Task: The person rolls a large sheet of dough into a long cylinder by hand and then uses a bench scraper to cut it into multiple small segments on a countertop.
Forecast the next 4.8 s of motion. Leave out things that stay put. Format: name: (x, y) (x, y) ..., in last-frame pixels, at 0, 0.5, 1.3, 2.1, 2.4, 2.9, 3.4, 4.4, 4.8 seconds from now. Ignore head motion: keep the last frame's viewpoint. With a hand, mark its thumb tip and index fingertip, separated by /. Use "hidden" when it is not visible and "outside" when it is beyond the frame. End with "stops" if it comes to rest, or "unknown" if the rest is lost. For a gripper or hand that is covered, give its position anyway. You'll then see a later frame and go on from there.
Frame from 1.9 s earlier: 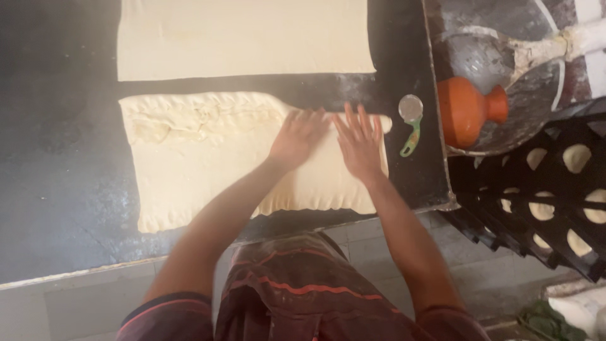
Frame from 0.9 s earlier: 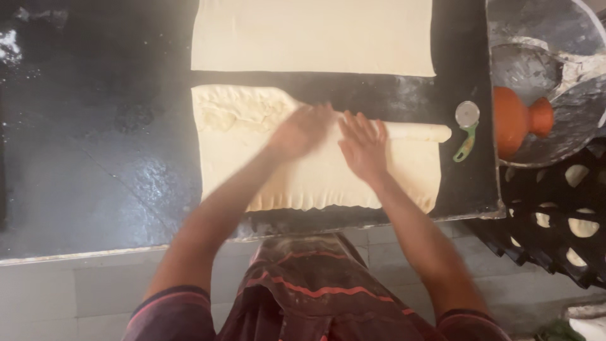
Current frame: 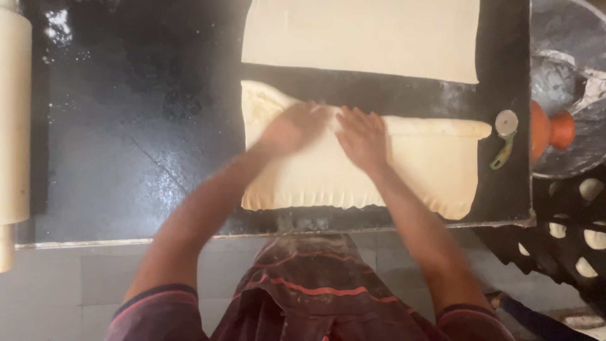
rollable pale dough sheet / log: (360, 156) (374, 148) (371, 148) (355, 158) (343, 154) (335, 148) (320, 147) (323, 158) (346, 158)
left hand: (322, 121)/(327, 106) (284, 113)/(294, 94) (294, 128)/(303, 102) (297, 144)/(304, 113) (280, 143)/(289, 120) (342, 137)/(342, 99) (318, 128)/(335, 108) (323, 155)/(344, 133) (324, 156)/(321, 119)
right hand: (337, 131)/(339, 114) (311, 120)/(311, 92) (323, 132)/(312, 108) (342, 139)/(347, 109) (360, 133)/(363, 105) (378, 127)/(390, 95) (395, 136)/(406, 109) (371, 170)/(377, 143) (337, 155)/(343, 122)

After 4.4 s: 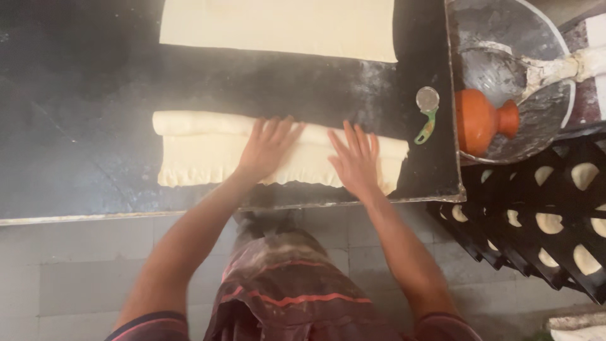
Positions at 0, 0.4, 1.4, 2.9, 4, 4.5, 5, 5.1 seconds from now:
rollable pale dough sheet / log: (280, 150) (303, 149) (327, 153) (303, 161) (295, 131) (305, 181) (318, 158) (318, 160)
left hand: (281, 146)/(298, 123) (280, 147)/(276, 112) (259, 160)/(263, 126) (258, 170)/(231, 128) (226, 102)/(206, 66) (245, 214)/(231, 178) (247, 122)/(228, 87) (251, 142)/(244, 110)
right hand: (329, 159)/(331, 132) (295, 146)/(297, 113) (310, 155)/(309, 126) (350, 161)/(361, 132) (366, 102)/(381, 79) (358, 200)/(371, 176) (284, 133)/(302, 101) (284, 149)/(295, 120)

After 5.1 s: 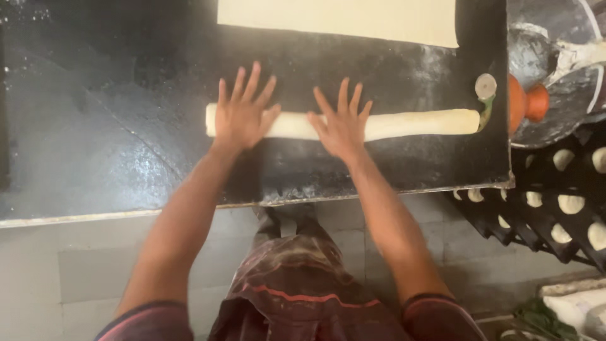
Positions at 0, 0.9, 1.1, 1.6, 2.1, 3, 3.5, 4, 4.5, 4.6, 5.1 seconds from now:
rollable pale dough sheet / log: (343, 127) (313, 119) (311, 137) (307, 133) (312, 149) (335, 147) (366, 145) (392, 142) (395, 135) stops
left hand: (278, 107)/(271, 74) (263, 90)/(246, 55) (250, 134)/(241, 101) (230, 91)/(210, 59) (233, 166)/(223, 131) (266, 151)/(255, 120) (238, 141)/(223, 125) (278, 143)/(255, 126) (171, 161)/(174, 146) (140, 173)/(145, 158) (27, 202)/(43, 189)
right hand: (308, 117)/(319, 88) (361, 101)/(378, 74) (352, 147)/(364, 119) (407, 110)/(427, 84) (398, 181)/(415, 156) (374, 167)/(390, 141) (368, 163)/(388, 131) (326, 158)/(329, 126) (266, 160)/(263, 136) (245, 161)/(243, 140) (134, 208)/(135, 186)

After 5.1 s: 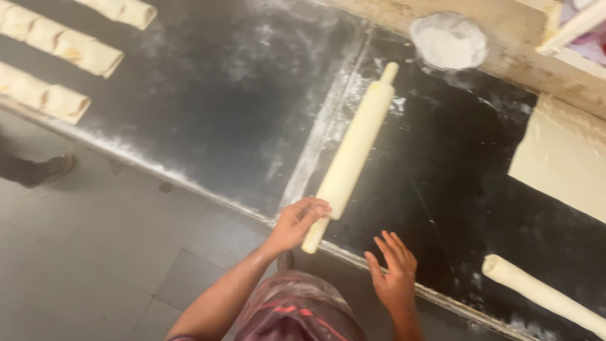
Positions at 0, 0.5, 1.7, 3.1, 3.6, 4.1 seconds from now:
left hand: (321, 210)/(327, 206) (281, 203)/(289, 198) (118, 33)/(133, 63) unknown
right hand: (368, 254)/(378, 239) (351, 265)/(360, 258) (245, 252)/(251, 257) (145, 212)/(147, 223) (146, 202)/(149, 211) (180, 195)/(194, 196)

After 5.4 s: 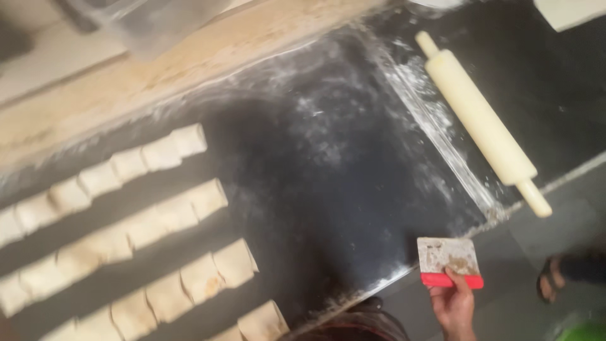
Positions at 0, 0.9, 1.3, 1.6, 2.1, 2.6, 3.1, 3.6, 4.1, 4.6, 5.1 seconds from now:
red-handled metal bench scraper: (449, 261) (426, 277) (423, 214) (438, 216) (540, 222) (577, 203) (443, 243) (402, 237) (400, 258) (453, 296) (531, 259)
stained beige cloth rag: hidden hidden (228, 129) (445, 188) (480, 214) (470, 240) (417, 201) (262, 100) hidden hidden hidden
left hand: (116, 116)/(106, 106) (188, 86)/(179, 65) (236, 130)/(223, 100) (458, 184)/(444, 157) (494, 172)/(493, 179) (477, 216)/(471, 211) (421, 170)/(408, 162) (276, 84)/(233, 58) outside (428, 197)/(430, 168) (468, 230)/(454, 212)
right hand: (451, 269)/(451, 257) (422, 285)/(436, 272) (420, 223)/(428, 208) (423, 217)/(429, 205) (536, 222)/(543, 209) (584, 197)/(590, 183) (442, 243)/(447, 220) (400, 233)/(410, 222) (403, 252)/(412, 248) (458, 301)/(465, 289) (537, 260)/(534, 246)

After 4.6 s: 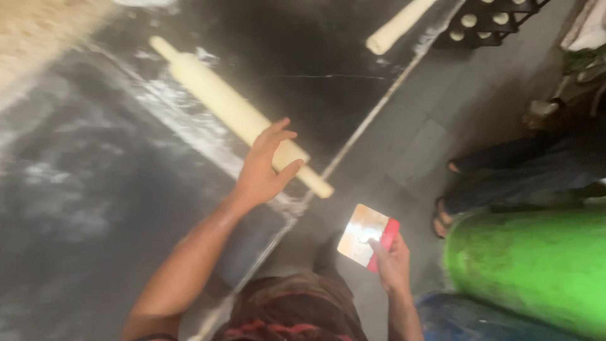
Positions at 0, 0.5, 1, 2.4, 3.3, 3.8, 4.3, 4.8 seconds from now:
red-handled metal bench scraper: (367, 237) (423, 180) (457, 98) (440, 54) (451, 49) (457, 54) (454, 51) (428, 53)
thin small dough scrap: hidden hidden hidden (420, 82) (390, 84) (332, 62) stops
left hand: (300, 163)/(293, 134) (362, 175)/(348, 162) (406, 78)/(382, 70) (422, 79)/(417, 69) (390, 74)/(392, 71) (429, 77)/(421, 61) (427, 73)/(417, 62) (423, 76)/(414, 66)
right hand: (371, 240)/(375, 227) (427, 179)/(423, 167) (460, 97)/(462, 83) (441, 58)/(446, 45) (455, 47)/(458, 30) (457, 53)/(462, 37) (454, 50)/(458, 33) (426, 50)/(429, 35)

